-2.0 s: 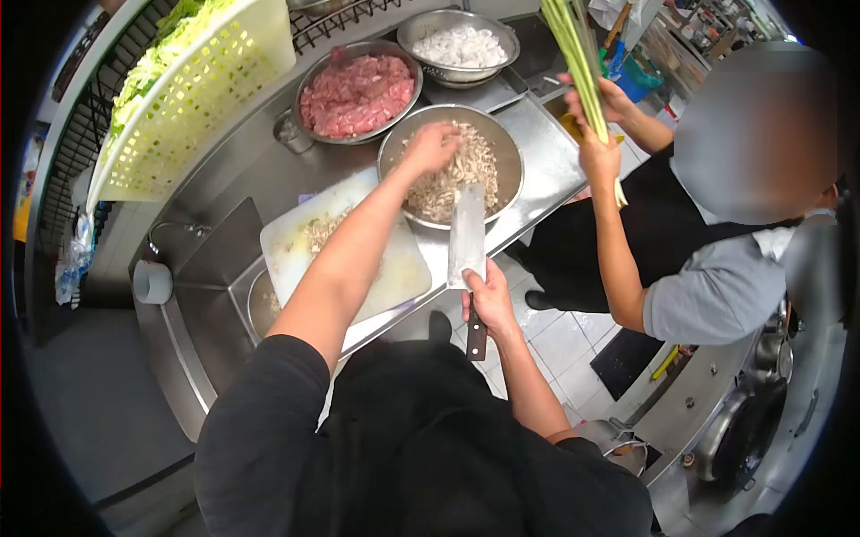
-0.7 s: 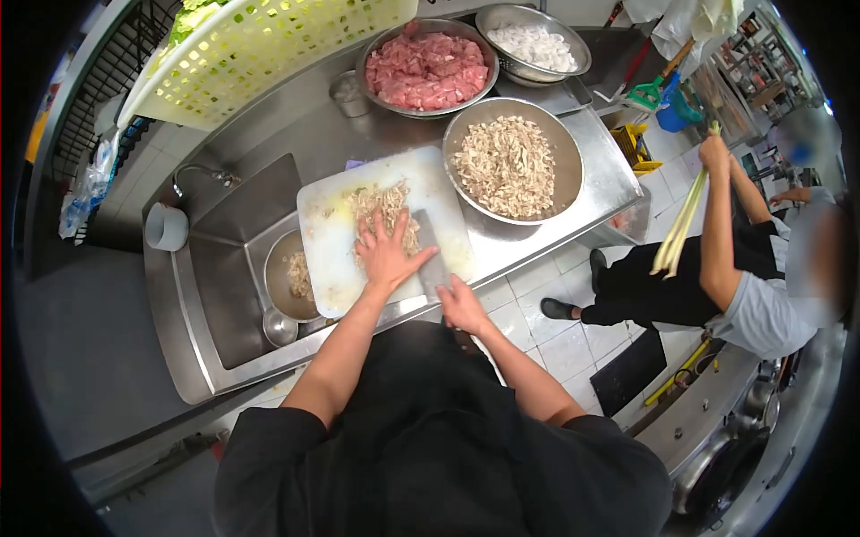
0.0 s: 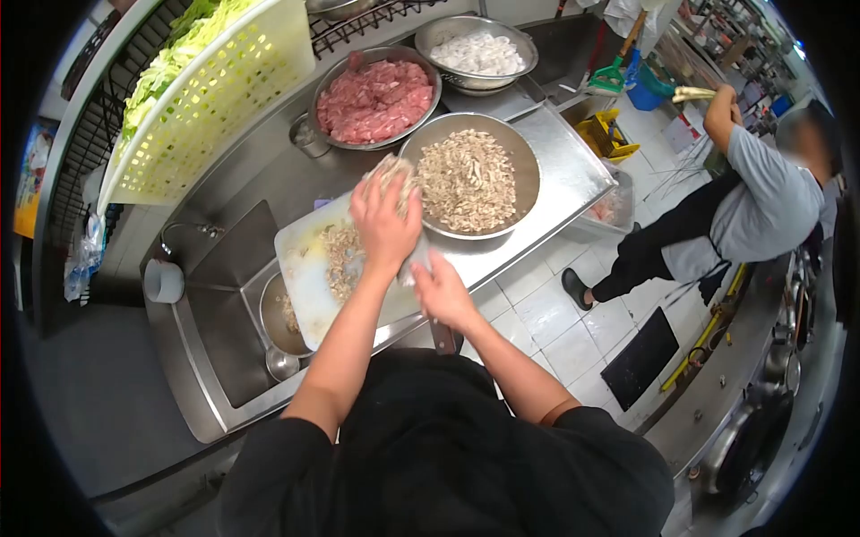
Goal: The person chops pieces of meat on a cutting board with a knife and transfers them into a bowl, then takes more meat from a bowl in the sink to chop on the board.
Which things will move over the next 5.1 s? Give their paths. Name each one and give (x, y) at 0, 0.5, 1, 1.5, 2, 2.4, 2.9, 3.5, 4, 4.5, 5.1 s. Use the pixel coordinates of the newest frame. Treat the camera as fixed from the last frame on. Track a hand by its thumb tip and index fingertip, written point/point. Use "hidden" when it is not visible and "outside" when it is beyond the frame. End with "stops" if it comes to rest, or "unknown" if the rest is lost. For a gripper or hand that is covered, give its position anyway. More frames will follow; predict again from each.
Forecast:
cleaver with dark handle: (417, 260) (451, 299) (422, 301) (412, 298) (408, 309) (395, 297) (394, 297) (400, 288) (390, 227) (368, 249) (409, 295)
large pile of chopped pale meat: (390, 188) (461, 176) hidden hidden hidden hidden hidden hidden hidden hidden hidden
small pile of chopped pale meat: (341, 258) (341, 258) (341, 258) (341, 258) (341, 258) (341, 258) (341, 258) (341, 258) (341, 258) (341, 258) (314, 290)
left hand: (414, 196)/(403, 175) (481, 196)/(470, 161) (502, 132)/(488, 128) (479, 140)/(476, 126) (472, 189)/(480, 178) (474, 141)/(472, 127) (479, 136)/(479, 123) (453, 145)/(453, 137) (326, 233)/(318, 220) (305, 269)/(296, 251) (369, 304)/(351, 261)
right hand: (413, 267)/(415, 269) (469, 329)/(468, 327) (443, 325)/(448, 324) (435, 324)/(443, 323) (420, 325)/(429, 324) (416, 325)/(424, 324) (416, 324)/(425, 324) (418, 319)/(427, 317) (420, 264)/(416, 248) (399, 277)/(394, 267) (422, 316)/(426, 320)

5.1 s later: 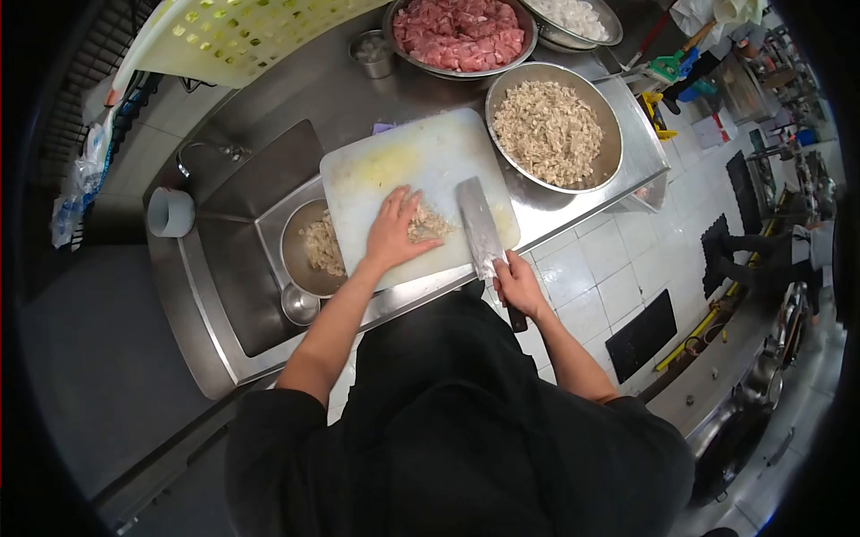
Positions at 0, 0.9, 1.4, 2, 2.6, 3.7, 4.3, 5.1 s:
cleaver with dark handle: (482, 239) (602, 200) (478, 214) (415, 186) (414, 187) (411, 185) (422, 179) (465, 206)
small pile of chopped pale meat: (423, 224) (550, 119) hidden hidden hidden hidden hidden hidden
handful of pale meat pieces: hidden hidden hidden (317, 242) (317, 242) (319, 243) (291, 221) (430, 209)
left hand: (441, 244)/(425, 194) (564, 100)/(554, 90) (477, 94)/(476, 82) (347, 246)/(339, 233) (318, 276)/(326, 263) (330, 246)/(327, 234) (303, 231)/(306, 206) (439, 209)/(427, 180)
right hand: (496, 263)/(497, 268) (592, 229)/(584, 233) (484, 241)/(489, 244) (420, 211)/(430, 213) (417, 214)/(427, 212) (416, 215)/(424, 214) (431, 217)/(441, 205) (483, 240)/(486, 235)

